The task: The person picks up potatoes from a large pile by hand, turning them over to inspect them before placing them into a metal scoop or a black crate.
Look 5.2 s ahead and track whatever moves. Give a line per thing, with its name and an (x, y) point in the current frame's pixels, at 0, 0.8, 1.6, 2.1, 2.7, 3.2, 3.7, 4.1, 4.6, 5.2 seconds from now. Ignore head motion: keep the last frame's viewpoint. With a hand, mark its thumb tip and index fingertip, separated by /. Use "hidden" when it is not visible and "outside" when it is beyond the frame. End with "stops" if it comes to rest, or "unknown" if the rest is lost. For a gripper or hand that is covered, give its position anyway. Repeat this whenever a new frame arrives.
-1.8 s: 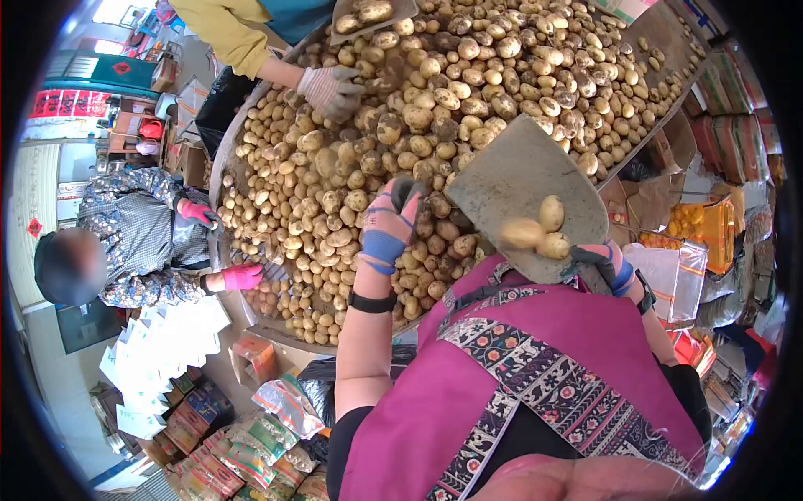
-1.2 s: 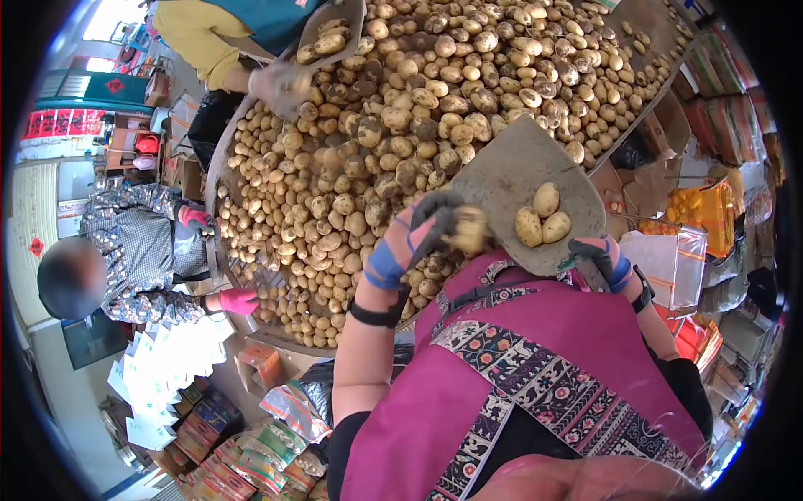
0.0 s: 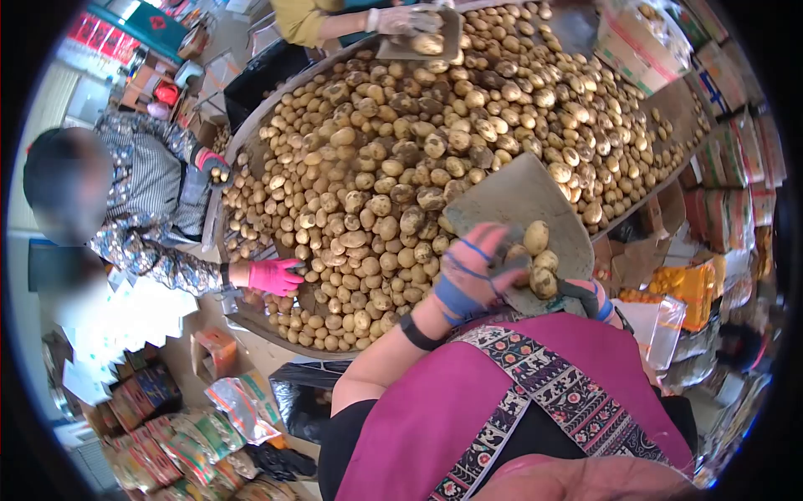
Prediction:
metal scoop: (524, 225) (515, 219) (473, 211) (461, 208) (503, 205) (512, 215) hidden hidden hidden hidden
pale oval potato: hidden (514, 253) (478, 246) (466, 244) (500, 238) (509, 248) hidden hidden hidden hidden
dirt-patched potato: (543, 283) (535, 278) (502, 270) (486, 272) (518, 262) (523, 274) hidden hidden hidden hidden
small spotted potato: hidden (346, 191) (542, 229) (505, 211) (539, 214) (550, 228) hidden hidden hidden hidden
round muddy potato: hidden hidden hidden (339, 163) (553, 236) (559, 251) hidden hidden hidden hidden
yellow oval potato: hidden hidden hidden hidden hidden hidden hidden (362, 170) (351, 158) hidden
left hand: (515, 268)/(508, 229) (368, 213)/(351, 190) (331, 220)/(323, 199) (345, 163)/(338, 152) (360, 166)/(350, 158) (380, 122)/(365, 102) (376, 188)/(361, 165) (379, 193)/(365, 167) (338, 162)/(344, 138) (366, 127)/(360, 106)
right hand: (562, 304)/(556, 289) (558, 309)/(560, 284) (526, 265)/(518, 258) (518, 273)/(508, 261) (541, 264)/(534, 256) (549, 274)/(542, 264) unknown

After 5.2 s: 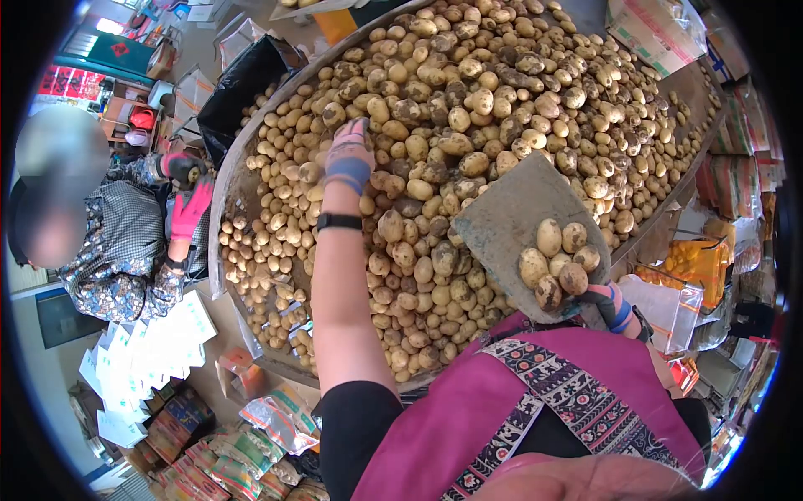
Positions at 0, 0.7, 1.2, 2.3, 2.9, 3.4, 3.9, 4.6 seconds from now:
metal scoop: hidden (544, 247) (536, 249) (568, 263) (586, 278) (705, 277) (721, 293) (734, 296)
pale oval potato: hidden (542, 281) (534, 284) (560, 297) (577, 313) hidden hidden hidden
dirt-patched potato: hidden (554, 306) (549, 309) (572, 319) (588, 331) (696, 317) (710, 320) (724, 323)
small spotted potato: hidden (583, 255) (575, 256) (604, 273) (617, 278) (715, 286) (718, 305) (734, 303)
round muddy potato: hidden (594, 275) (588, 277) (613, 293) (626, 297) (712, 305) (713, 321) (730, 319)
round tan potato: hidden (366, 227) (369, 276) (457, 382) hidden hidden hidden hidden
large oblong potato: hidden hidden hidden (452, 342) (630, 323) (707, 301) (766, 331) (769, 301)
left hand: (374, 152)/(363, 126) (364, 226)/(366, 211) (328, 257)/(359, 239) (427, 372)/(445, 305) (584, 353)/(574, 299) (710, 316)/(707, 276) (764, 345)/(768, 318) (769, 310)/(771, 289)

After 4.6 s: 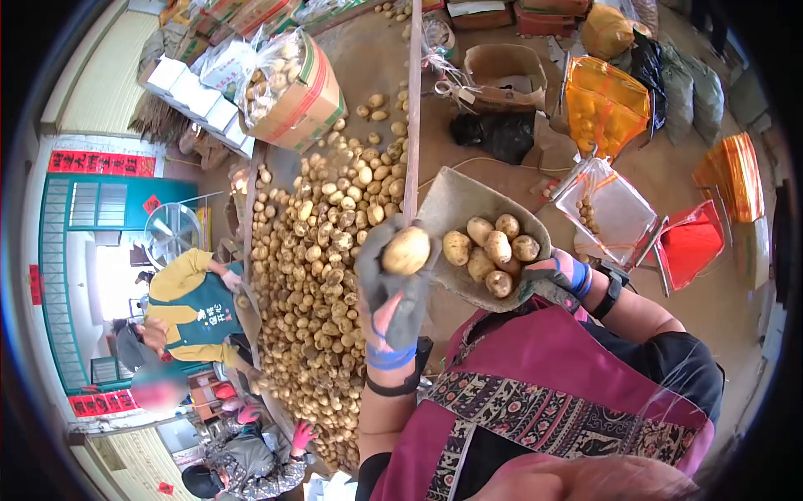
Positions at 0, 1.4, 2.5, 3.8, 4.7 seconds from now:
metal scoop: (481, 234) (429, 293) (357, 437) (363, 498) (349, 453)
dirt-patched potato: (498, 283) (461, 334) (379, 439) (371, 492) hidden
small spotted potato: (507, 227) (459, 280) (348, 426) hidden hidden
round muddy potato: (526, 248) (479, 295) (351, 424) hidden hidden
large oblong potato: (405, 250) (364, 347) (355, 496) outside hidden
left hand: (407, 271)/(392, 235) (374, 344)/(362, 324) outside/(352, 493) outside outside
right hand: (529, 269)/(500, 234) (487, 325)/(465, 303) (377, 433)/(369, 436) (356, 490)/(354, 489) (355, 439)/(354, 442)

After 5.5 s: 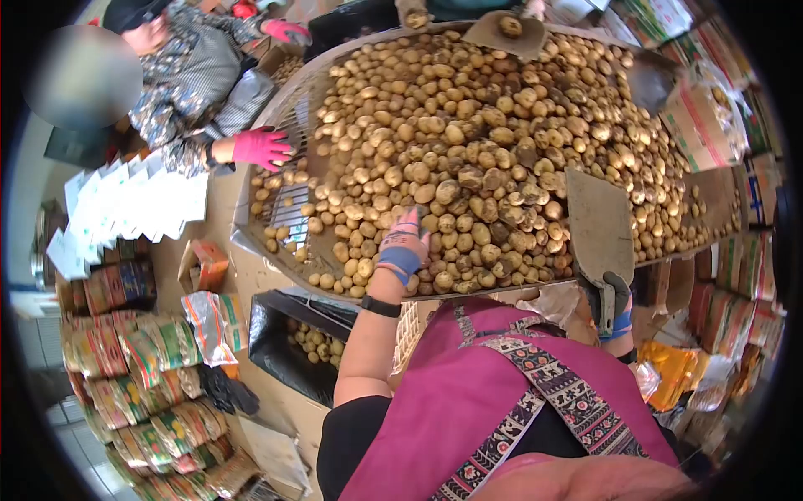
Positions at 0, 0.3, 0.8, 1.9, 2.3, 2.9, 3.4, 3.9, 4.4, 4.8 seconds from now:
metal scoop: (600, 228) (610, 226) (567, 213) (553, 220) (570, 230) (602, 251) (573, 269) (595, 288) (614, 289) (604, 287)
dark muddy potato: hidden hidden hidden hidden hidden (448, 172) (563, 280) (605, 305) (617, 307) (605, 306)
mud-streaked potato: hidden hidden hidden hidden hidden hidden (477, 178) (541, 188) (602, 304) (593, 298)
left hand: (424, 232)/(409, 207) (369, 208)/(350, 193) (323, 171)/(311, 165) (368, 184)/(364, 161) (419, 190)/(415, 168) (458, 205)/(451, 169) (479, 193)/(480, 166) (545, 187)/(544, 175) (551, 201)/(573, 178) (562, 184)/(569, 164)
right hand: (608, 277)/(603, 257) (609, 277)/(609, 256) (571, 267)/(572, 246) (564, 277)/(558, 272) (578, 282)/(573, 277) (589, 314)/(594, 304) (580, 334)/(577, 327) (591, 345)/(588, 336) (593, 345)/(595, 332) (576, 334)/(584, 323)

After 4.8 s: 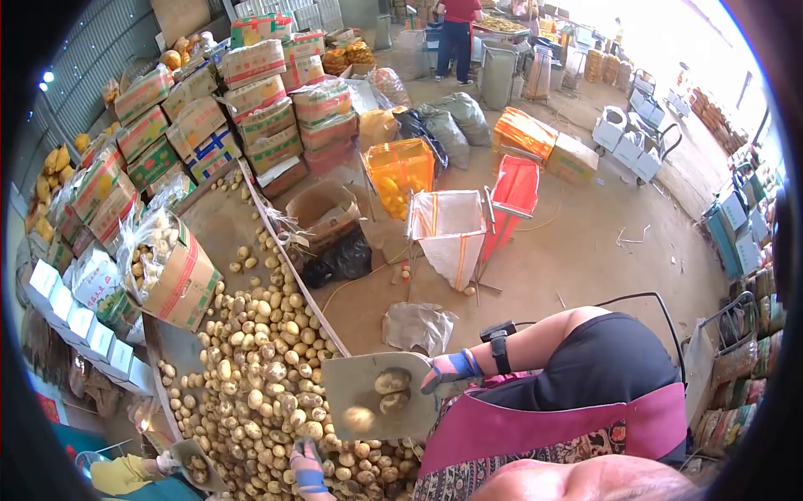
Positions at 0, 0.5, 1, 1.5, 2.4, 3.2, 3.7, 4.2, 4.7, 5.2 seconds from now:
metal scoop: (378, 396) (368, 382) (354, 404) (348, 385) (318, 362) (333, 395) (364, 464) outside outside outside
dark muddy potato: (393, 381) (381, 370) (365, 394) (356, 373) (329, 350) (343, 388) (371, 456) outside outside outside
mud-streaked potato: (394, 402) (404, 383) (386, 404) (373, 393) (348, 373) (363, 409) (399, 470) outside outside outside
round yellow potato: (359, 418) (377, 394) (357, 426) (350, 396) hidden hidden hidden hidden hidden hidden
long mottled potato: hidden hidden (294, 445) (305, 435) (337, 385) (353, 421) (393, 485) outside outside outside
smooth round potato: hidden hidden hidden hidden (254, 395) (287, 447) outside outside outside hidden
yellow blemished potato: hidden hidden hidden hidden (312, 379) (332, 446) (350, 494) outside hidden outside
left hand: (319, 449)/(298, 446) (344, 454)/(325, 449) (306, 447)/(292, 441) (308, 438)/(295, 429) (261, 394)/(246, 385) (285, 453)/(279, 431) outside/(331, 497) outside unknown
right hand: (434, 397)/(420, 391) (430, 373)/(418, 377) (400, 394)/(389, 394) (389, 374)/(380, 376) (359, 354)/(350, 352) (377, 387)/(365, 388) (408, 448)/(394, 449) (450, 476)/(437, 483) (443, 498)/outside (434, 500)/outside

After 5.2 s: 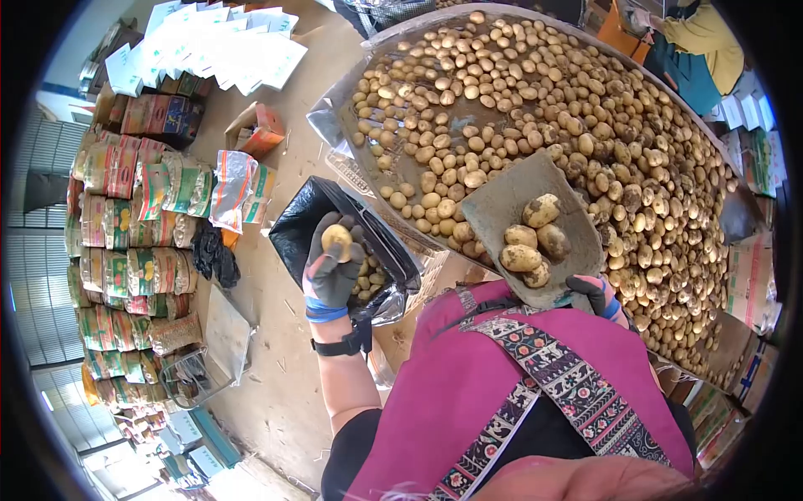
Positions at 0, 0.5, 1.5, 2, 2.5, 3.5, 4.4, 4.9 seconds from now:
metal scoop: (533, 228) (549, 219) (630, 281) (621, 292) (617, 337) (619, 490) (627, 462) (638, 334)
dark muddy potato: (552, 242) (567, 232) (632, 301) (624, 312) (619, 357) hidden hidden hidden
mud-streaked potato: (536, 273) (550, 262) (605, 308) (596, 317) (599, 366) hidden hidden hidden
long mottled potato: (519, 258) (542, 241) (614, 289) (606, 297) (608, 349) hidden hidden hidden
yellow blemished potato: (336, 240) (304, 233) hidden hidden hidden hidden hidden hidden
round brown potato: hidden hidden hidden (468, 200) (572, 267) (624, 402) (595, 390) (507, 224)
left hand: (319, 242)/(331, 218) (331, 230)/(291, 215) (494, 198)/(504, 168) (475, 220)/(470, 193) (574, 243)/(584, 256) (637, 398)/(632, 389) (611, 385)/(600, 379) (514, 235)/(515, 214)
right hand: (574, 297)/(569, 289) (589, 286)/(586, 276) (619, 342)/(615, 340) (609, 351)/(607, 340) (592, 402)/(596, 394) (608, 496)/(611, 490) (605, 474)/(610, 462) (613, 382)/(612, 359)

